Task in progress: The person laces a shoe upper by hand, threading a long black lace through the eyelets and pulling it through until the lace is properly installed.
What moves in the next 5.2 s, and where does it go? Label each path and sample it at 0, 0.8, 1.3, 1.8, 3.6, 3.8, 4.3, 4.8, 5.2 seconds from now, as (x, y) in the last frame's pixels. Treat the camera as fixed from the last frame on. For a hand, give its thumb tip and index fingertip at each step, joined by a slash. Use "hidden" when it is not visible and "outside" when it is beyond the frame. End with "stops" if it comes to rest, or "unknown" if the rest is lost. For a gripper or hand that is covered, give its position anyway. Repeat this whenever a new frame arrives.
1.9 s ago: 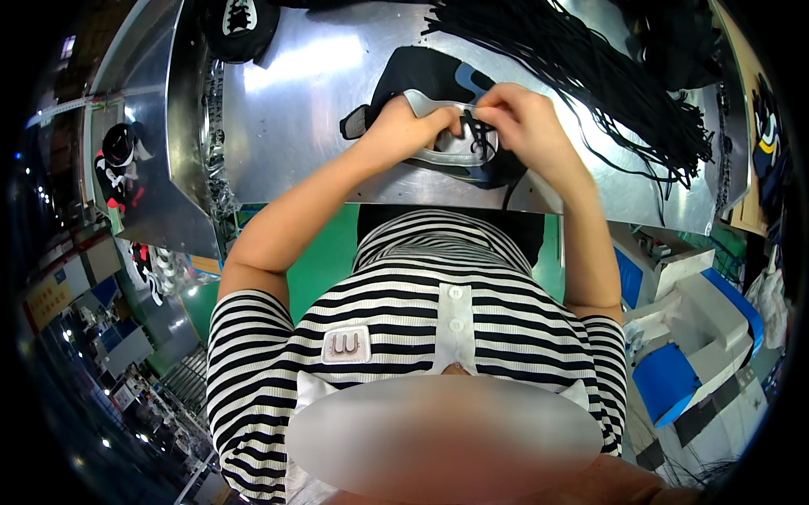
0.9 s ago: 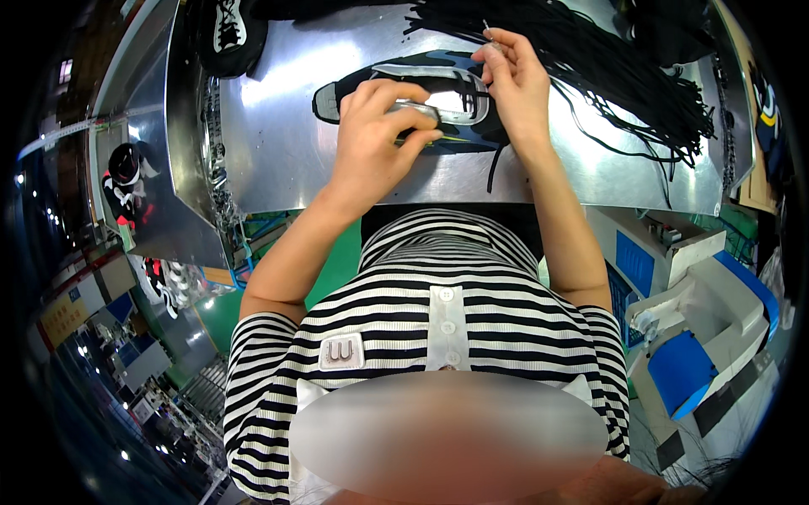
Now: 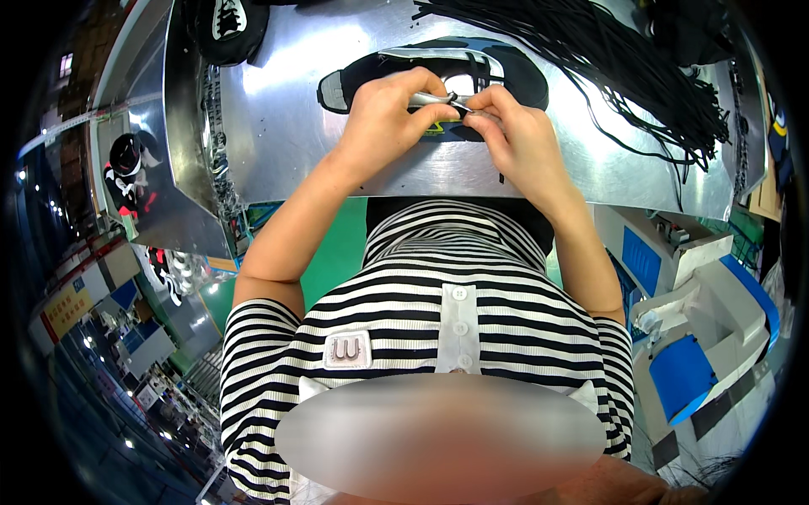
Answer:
black and blue shoe upper: (436, 86) (429, 110) (423, 117) (413, 120) (430, 119) (429, 112) (403, 53) (419, 83) (424, 81)
black shoelace: (470, 86) (459, 111) (453, 130) (447, 128) (463, 121) (464, 115) (441, 55) (461, 88) (455, 77)
small metal lacing hook tool: (478, 112) (497, 138) (474, 102) (464, 91) (518, 124) (527, 119) (518, 163) (496, 155) (493, 89)
left hand: (453, 113)/(438, 95) (427, 133)/(430, 122) (429, 156)/(430, 147) (432, 121)/(421, 91) (421, 149)/(400, 91) (446, 168)/(445, 126) (420, 83)/(410, 63) (435, 99)/(435, 79) (453, 104)/(446, 87)
right hand: (473, 119)/(477, 107) (470, 145)/(483, 128) (456, 113)/(450, 96) (439, 100)/(431, 94) (500, 125)/(515, 107) (505, 118)/(513, 105) (499, 165)/(497, 150) (465, 163)/(459, 155) (463, 81)/(465, 71)

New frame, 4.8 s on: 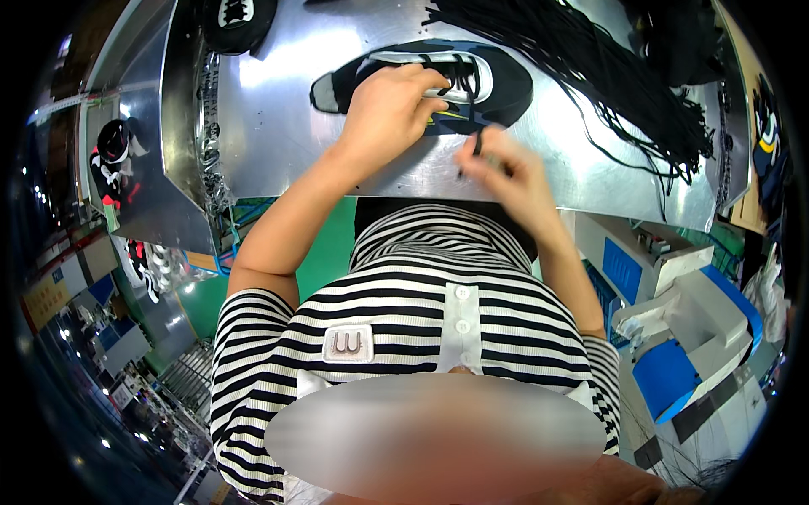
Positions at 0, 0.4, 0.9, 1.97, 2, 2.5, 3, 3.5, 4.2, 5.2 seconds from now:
black and blue shoe upper: (427, 86) (433, 85) (432, 85) (439, 104) (440, 105) (428, 110) (422, 110) (422, 116) (432, 125) (438, 111)
black shoelace: (468, 95) (464, 83) (469, 85) (460, 123) (463, 125) (462, 113) (455, 123) (453, 126) (456, 141) (447, 105)
small metal lacing hook tool: (496, 162) (500, 98) (507, 133) (477, 109) (476, 113) (503, 88) (473, 83) (491, 116) (459, 113) (463, 122)
left hand: (442, 103)/(444, 84) (459, 109)/(452, 93) (459, 109)/(443, 91) (447, 133)/(451, 125) (448, 135)/(452, 128) (457, 130)/(426, 62) (443, 104)/(436, 89) (439, 111)/(434, 97) (436, 132)/(443, 103) (433, 95)/(454, 85)
right hand: (465, 168)/(460, 159) (471, 89)/(474, 79) (486, 129)/(496, 115) (474, 117)/(475, 103) (472, 119)/(474, 104) (467, 91)/(465, 84) (445, 95)/(445, 86) (472, 116)/(478, 108) (451, 121)/(464, 107) (462, 119)/(452, 101)

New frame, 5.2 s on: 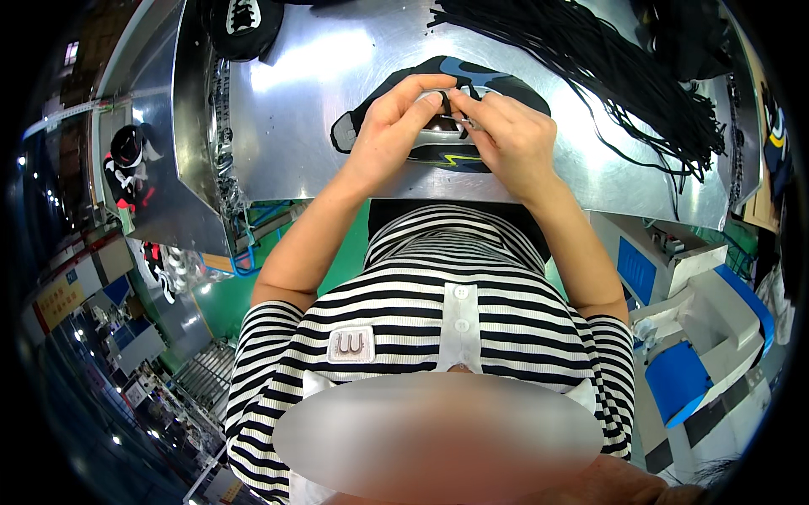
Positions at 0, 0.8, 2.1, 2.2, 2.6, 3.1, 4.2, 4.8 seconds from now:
black and blue shoe upper: (442, 114) (437, 118) (437, 111) (440, 121) (437, 135) (364, 146) (227, 1) outside
black shoelace: (451, 107) (458, 118) (463, 104) (474, 120) (477, 132) (412, 127) hidden (231, 5)
black and blue shoe upper: hidden hidden hidden hidden hidden outside outside (346, 9)
small metal lacing hook tool: (468, 124) (492, 152) (482, 139) (497, 153) (533, 90) (451, 92) outside (520, 47)
left hand: (436, 98)/(457, 88) (425, 152)/(422, 120) (450, 158)/(455, 130) (448, 160)/(452, 134) (442, 172)/(436, 147) (318, 173)/(354, 143) outside (455, 11)/outside
right hand: (467, 120)/(456, 104) (462, 152)/(466, 151) (457, 141)/(468, 139) (490, 150)/(493, 149) (520, 90)/(525, 79) (440, 102)/(439, 92) outside unknown

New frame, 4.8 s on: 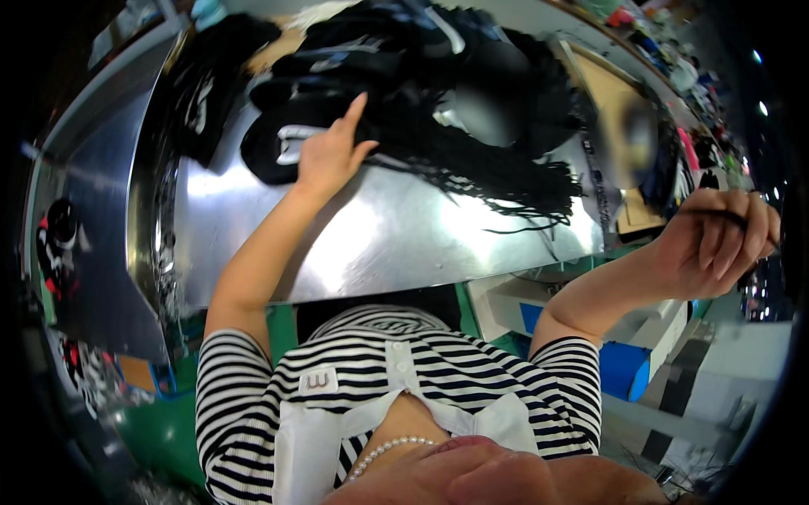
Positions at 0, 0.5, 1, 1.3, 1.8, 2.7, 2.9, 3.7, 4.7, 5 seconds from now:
black and blue shoe upper: (303, 141) (333, 220) (332, 225) (333, 230) (342, 214) (349, 212) (324, 221) (318, 215) (324, 163) (347, 213)
black shoelace: (714, 215) (390, 261) (369, 270) (372, 259) (377, 252) (377, 251) (365, 256) (369, 253) (366, 217) (400, 249)
small metal lacing hook tool: (416, 169) (399, 227) (393, 209) (389, 199) (404, 202) (392, 214) (381, 214) hidden hidden (431, 227)
left hand: (371, 145)/(357, 102) (259, 234)/(251, 206) (323, 228)/(305, 226) (310, 247)/(292, 242) (353, 189)/(369, 199) (364, 209)/(369, 200) (356, 222)/(361, 211) (349, 217)/(358, 214) (327, 178)/(324, 160) (360, 224)/(359, 214)
right hand: (759, 244)/(764, 231) (380, 227)/(379, 224) (361, 202)/(361, 203) (370, 198)/(368, 198) (377, 200)/(385, 183) (393, 211)/(393, 212) (385, 211)/(385, 212) (404, 223)/(405, 208) (392, 320)/(400, 317) (406, 238)/(402, 232)

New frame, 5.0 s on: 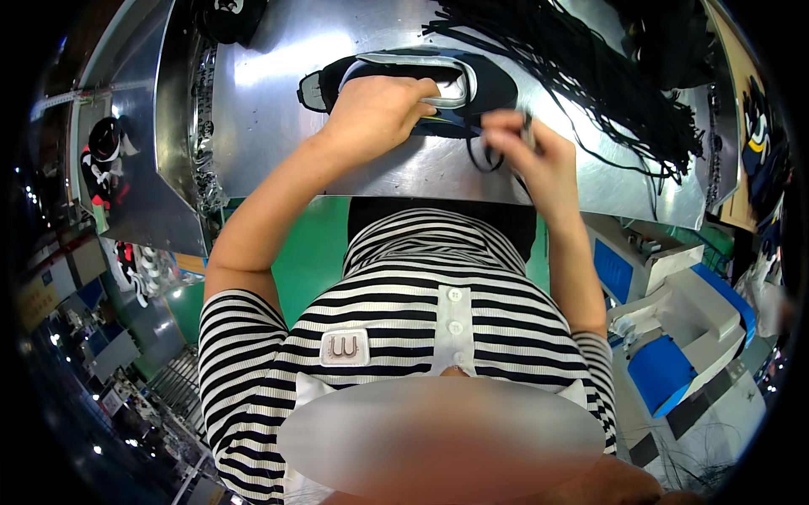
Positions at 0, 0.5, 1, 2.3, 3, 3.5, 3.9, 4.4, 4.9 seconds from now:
black and blue shoe upper: (411, 92) (426, 91) (440, 88) (421, 105) (368, 83) (380, 87) (407, 101) (436, 88) (415, 62)
black shoelace: (480, 149) (464, 70) (454, 71) (453, 142) (434, 155) (434, 158) (443, 165) (389, 86) (482, 122)
small metal lacing hook tool: (526, 130) (519, 44) (493, 120) (502, 78) (530, 81) (528, 92) (526, 103) (547, 112) (563, 105)
left hand: (431, 108)/(432, 95) (461, 112)/(435, 104) (467, 88)/(437, 95) (422, 146)/(437, 147) (397, 90)/(410, 95) (420, 90)/(421, 87) (438, 102)/(438, 99) (251, 52)/(253, 48) (428, 137)/(431, 131)
right hand: (490, 137)/(486, 127) (478, 40)/(477, 27) (486, 122)/(494, 118) (511, 52)/(503, 57) (480, 82)/(521, 82) (488, 88)/(512, 93) (490, 105)/(498, 95) (517, 105)/(518, 99) (537, 92)/(548, 80)

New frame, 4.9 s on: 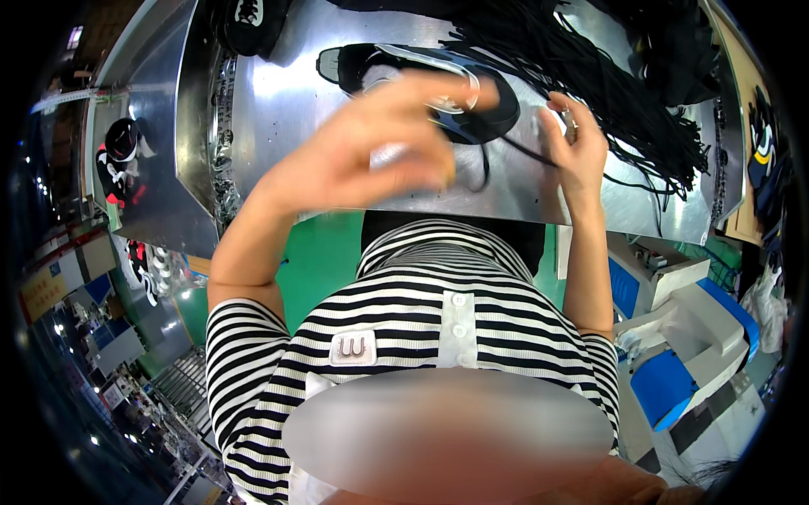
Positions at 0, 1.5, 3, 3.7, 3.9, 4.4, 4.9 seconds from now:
black and blue shoe upper: (423, 88) (415, 113) (428, 123) (427, 108) (439, 106) (441, 106) (448, 104)
black shoelace: (487, 145) (456, 146) (478, 132) (448, 115) (449, 104) (459, 111) (467, 120)
small metal lacing hook tool: (569, 122) (473, 114) (466, 73) (483, 104) (469, 134) (471, 138) (474, 124)
left hand: (436, 160)/(439, 155) (444, 111)/(438, 117) (326, 104)/(352, 97) (433, 139)/(421, 135) (432, 125)/(414, 117) (442, 129)/(427, 112) (453, 136)/(452, 120)
right hand: (543, 111)/(554, 98) (456, 121)/(466, 100) (467, 76)/(468, 76) (480, 111)/(481, 93) (463, 142)/(468, 123) (465, 145)/(472, 129) (466, 137)/(478, 120)

